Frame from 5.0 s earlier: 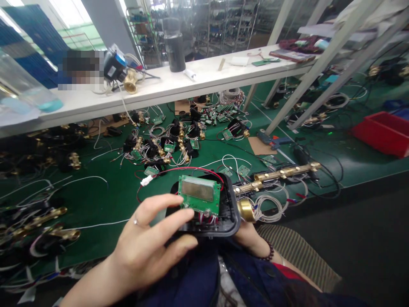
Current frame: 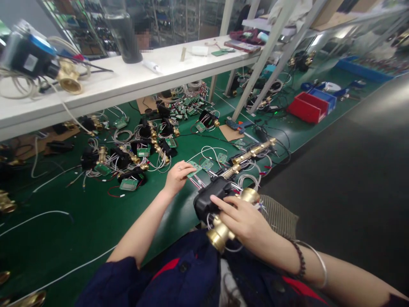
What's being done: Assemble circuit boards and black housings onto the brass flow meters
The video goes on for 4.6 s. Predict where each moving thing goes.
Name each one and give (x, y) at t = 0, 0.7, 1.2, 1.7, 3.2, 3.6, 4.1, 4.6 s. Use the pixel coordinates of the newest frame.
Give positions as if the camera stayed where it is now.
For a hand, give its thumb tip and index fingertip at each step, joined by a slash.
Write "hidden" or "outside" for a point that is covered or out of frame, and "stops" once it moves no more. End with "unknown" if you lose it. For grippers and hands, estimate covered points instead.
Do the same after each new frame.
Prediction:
brass flow meter with black housing and circuit board: (220, 209) (202, 208) (200, 197) stops
left hand: (192, 172)/(197, 172) (190, 184)/(195, 185) (190, 185)/(198, 181) (197, 215)/(194, 194) (202, 212)/(194, 194) stops
right hand: (222, 218)/(220, 222) (201, 215)/(200, 216) (196, 201)/(195, 199) (223, 194)/(223, 196) (202, 215)/(200, 212) (205, 216)/(206, 217) (207, 209)/(209, 211) (200, 205)/(203, 206)

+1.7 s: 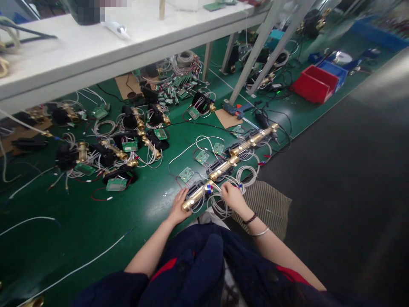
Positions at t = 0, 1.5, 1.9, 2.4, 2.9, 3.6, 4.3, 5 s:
left hand: (192, 211)/(189, 190) (198, 207)/(189, 189) (199, 207)/(189, 189) (199, 207)/(189, 189) (197, 206)/(189, 189) (198, 205)/(190, 187) (199, 205)/(190, 187) (182, 204)/(176, 189)
right hand: (220, 189)/(219, 191) (197, 213)/(195, 211) (201, 211)/(202, 213) (203, 204)/(205, 205) (196, 201)/(199, 201) (202, 205)/(199, 202) (200, 200)/(203, 202) (218, 201)/(216, 199)

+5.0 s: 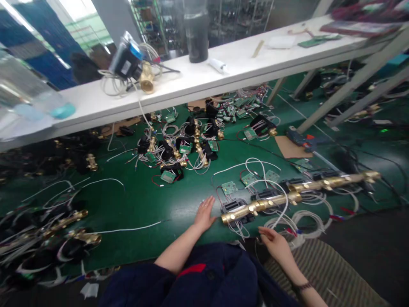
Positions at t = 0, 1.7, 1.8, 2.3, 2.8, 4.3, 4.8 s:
brass flow meter with black housing and circuit board: (166, 152) (69, 192) (59, 208) (193, 238) (193, 233) (182, 230) (192, 216)
left hand: (216, 217)/(215, 199) (34, 203)/(38, 205) (32, 244)/(40, 239) (188, 262)/(195, 254) (192, 252)/(198, 245) (121, 236)/(125, 234) (194, 229)/(194, 212)
right hand: (260, 234)/(258, 230) (243, 222)/(239, 218) (239, 219)/(234, 215) (196, 215)/(196, 209) (195, 210)/(199, 191) (213, 214)/(211, 207) (204, 204)/(205, 198)

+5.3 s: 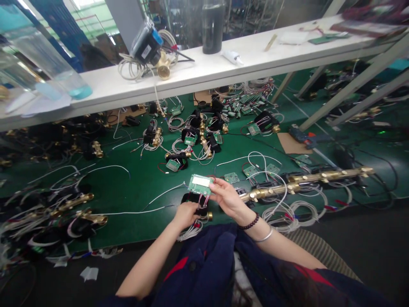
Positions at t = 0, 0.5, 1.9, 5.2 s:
brass flow meter with black housing and circuit board: (196, 201) (219, 207) (252, 221) (282, 219)
left hand: (199, 216)/(201, 210) (211, 225)/(221, 219) (237, 236)/(243, 230) (213, 233)/(214, 220)
right hand: (209, 185)/(209, 181) (265, 182)/(252, 168) (335, 212)/(313, 186) (291, 210)/(279, 211)

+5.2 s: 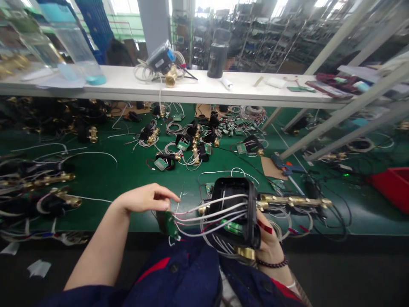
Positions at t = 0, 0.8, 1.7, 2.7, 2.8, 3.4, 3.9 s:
brass flow meter with black housing and circuit board: (234, 213) (207, 215) (216, 212) (275, 249) (282, 254) (404, 272) (376, 252)
left hand: (175, 210)/(181, 207) (195, 208)/(195, 218) (183, 197)/(195, 183) (227, 216)/(230, 218) (234, 230)/(241, 227) (377, 283)/(338, 250) (320, 220)/(323, 227)
right hand: (244, 209)/(236, 210) (215, 213)/(209, 203) (225, 206)/(221, 201) (288, 248)/(291, 239) (300, 251)/(297, 242) outside/(393, 256) (395, 246)/(378, 239)

